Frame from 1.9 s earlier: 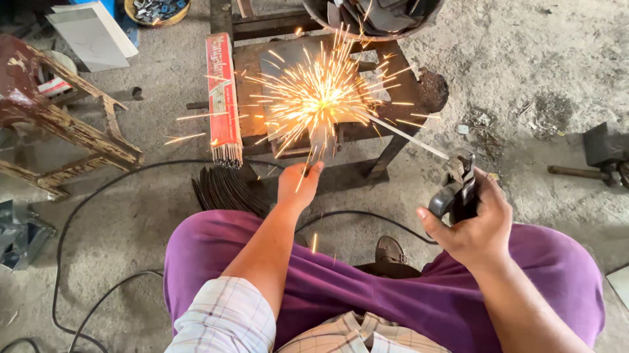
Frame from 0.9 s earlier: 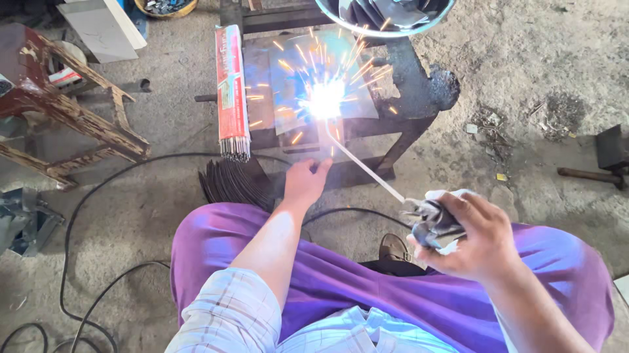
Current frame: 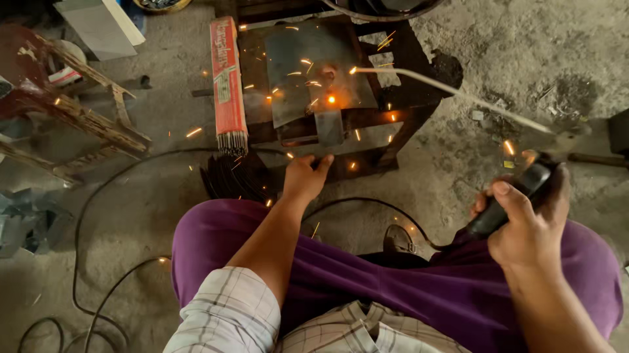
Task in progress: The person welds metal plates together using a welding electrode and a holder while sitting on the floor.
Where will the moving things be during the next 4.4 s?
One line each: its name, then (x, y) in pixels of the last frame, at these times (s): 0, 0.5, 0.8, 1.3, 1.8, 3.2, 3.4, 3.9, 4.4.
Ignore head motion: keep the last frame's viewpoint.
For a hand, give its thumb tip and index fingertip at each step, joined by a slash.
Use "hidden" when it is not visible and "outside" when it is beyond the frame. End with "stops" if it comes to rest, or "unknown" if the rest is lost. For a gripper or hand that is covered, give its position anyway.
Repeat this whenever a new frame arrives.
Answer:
black electrode holder with welding rod: (521, 188) (517, 189) (517, 189) (520, 186) (517, 186) (517, 183) (515, 182) (480, 188) (306, 196)
left hand: (331, 158)/(316, 164) (331, 156)/(318, 171) (329, 152)/(314, 166) (328, 153)/(311, 162) (329, 156)/(317, 164) (330, 156)/(313, 165) (336, 160)/(322, 170) (361, 184)/(351, 185) (369, 191)/(363, 186)
right hand: (496, 187)/(522, 162) (494, 192)/(514, 164) (497, 192)/(513, 161) (503, 190)/(516, 161) (500, 192)/(513, 162) (500, 190)/(512, 158) (497, 188)/(510, 158) (426, 222)/(476, 162) (297, 231)/(307, 159)

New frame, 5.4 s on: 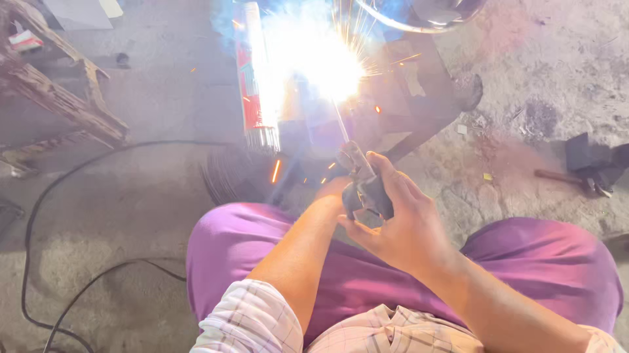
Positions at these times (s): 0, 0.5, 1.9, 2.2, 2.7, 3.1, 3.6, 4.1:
black electrode holder with welding rod: (366, 191) (363, 190) (366, 190) (365, 195) (377, 208) (379, 204) (387, 201) (382, 204)
left hand: (381, 202)/(372, 186) (381, 201)/(372, 180) (378, 194)/(368, 158) (372, 188)/(362, 149) (371, 183)/(359, 150) (376, 179)/(363, 147) (384, 179)/(369, 160) (379, 179)/(366, 167)
right hand: (344, 220)/(372, 153) (341, 221)/(368, 154) (345, 222)/(370, 153) (346, 228)/(368, 159) (355, 250)/(380, 176) (356, 246)/(383, 174) (361, 239)/(393, 167) (357, 240)/(389, 172)

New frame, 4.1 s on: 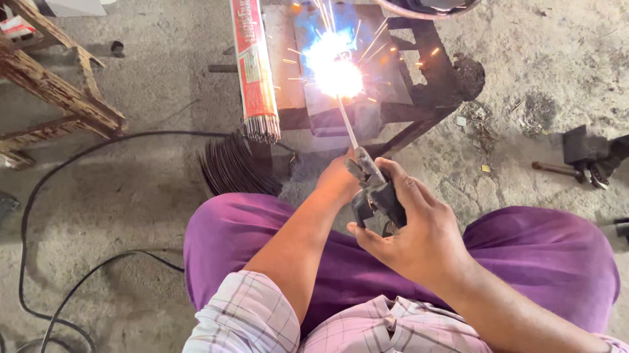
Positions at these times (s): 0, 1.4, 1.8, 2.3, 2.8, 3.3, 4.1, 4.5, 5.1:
black electrode holder with welding rod: (377, 193) (392, 189) (417, 180) (442, 168) (516, 161) (493, 159) (502, 153) stops
left hand: (374, 172)/(361, 160) (376, 178)/(348, 139) (369, 177)/(347, 141) (364, 181)/(343, 144) (355, 189)/(336, 153) (352, 194)/(334, 157) (344, 194)/(324, 160) (341, 195)/(323, 161) (338, 195)/(322, 161)
right hand: (353, 229)/(385, 160) (356, 224)/(389, 155) (376, 213)/(407, 156) (400, 194)/(432, 148) (503, 158)/(518, 145) (474, 162)/(491, 137) (481, 160)/(496, 140) stops

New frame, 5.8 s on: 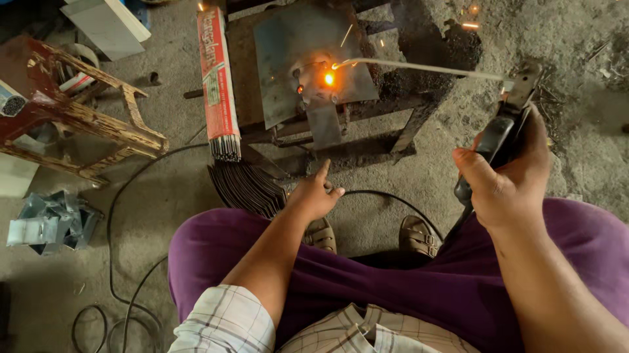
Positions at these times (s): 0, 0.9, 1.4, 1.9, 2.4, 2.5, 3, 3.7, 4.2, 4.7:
black electrode holder with welding rod: (499, 135) (489, 135) (500, 134) (481, 134) (481, 119) (481, 97) (457, 22) (458, 22) (464, 26) (465, 24)
curved steel plate with handle socket: (313, 67) (313, 67) (313, 67) (302, 87) (302, 89) (299, 88) (305, 84) (307, 80) stops
left hand: (342, 191)/(324, 158) (339, 175)/(325, 155) (312, 141)/(332, 143) (280, 158)/(298, 164) (257, 149)/(274, 156) (257, 151)/(277, 161) (260, 154)/(282, 166) (261, 151)/(281, 165) (264, 150)/(282, 165) (264, 151)/(272, 154)
right hand: (461, 149)/(498, 113) (455, 151)/(482, 120) (469, 146)/(491, 114) (466, 131)/(477, 125) (463, 116)/(482, 100) (466, 98)/(495, 74) (443, 18)/outside (444, 19)/outside (454, 16)/(457, 2) (455, 14)/(454, 6)

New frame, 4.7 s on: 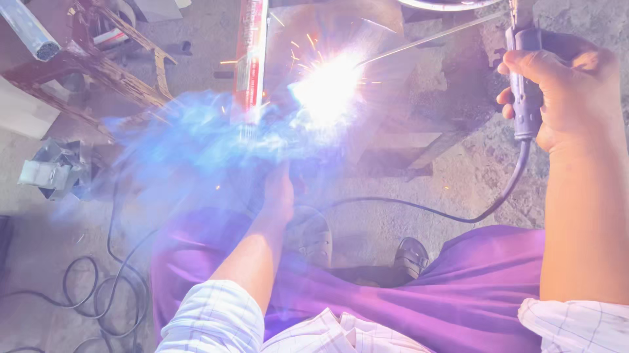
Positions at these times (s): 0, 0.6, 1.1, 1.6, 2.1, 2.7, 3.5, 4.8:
black electrode holder with welding rod: (525, 71) (526, 70) (522, 68) (527, 70) (530, 76) (533, 83) outside (513, 289)
curved steel plate with handle socket: (336, 88) (338, 86) (337, 87) (340, 86) (342, 85) (349, 88) (336, 87) outside
left hand: (279, 156)/(287, 159) (275, 159)/(285, 168) (278, 154)/(295, 172) (280, 152)/(295, 167) (285, 149)/(294, 155) (287, 148)/(304, 165) (293, 142)/(309, 153) (398, 94)/(391, 118)
right hand: (515, 59)/(516, 49) (516, 56)/(515, 49) (512, 56)/(514, 53) (520, 55)/(519, 44) (519, 61)/(519, 54) (520, 68)/(524, 57) outside outside

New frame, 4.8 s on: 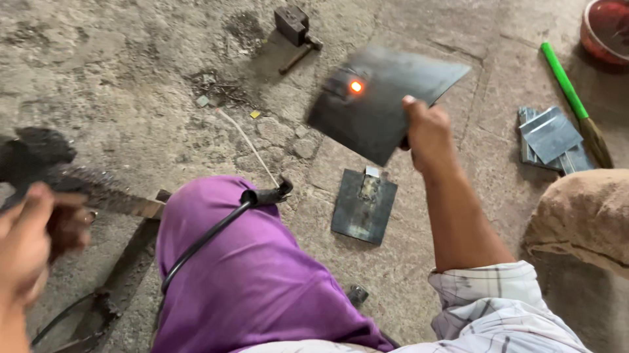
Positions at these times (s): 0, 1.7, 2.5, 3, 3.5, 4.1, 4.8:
curved steel plate with rust patches: hidden hidden hidden outside outside (10, 255) (43, 237)
left hand: (35, 199)/(74, 209) outside outside outside outside (33, 297)/(27, 266) (98, 282)/(72, 269)
right hand: (410, 101)/(406, 113) (223, 180)/(214, 179) (253, 178)/(250, 173) (252, 178)/(248, 173) (213, 211)/(207, 205) (191, 252)/(185, 242) (197, 258)/(180, 246)

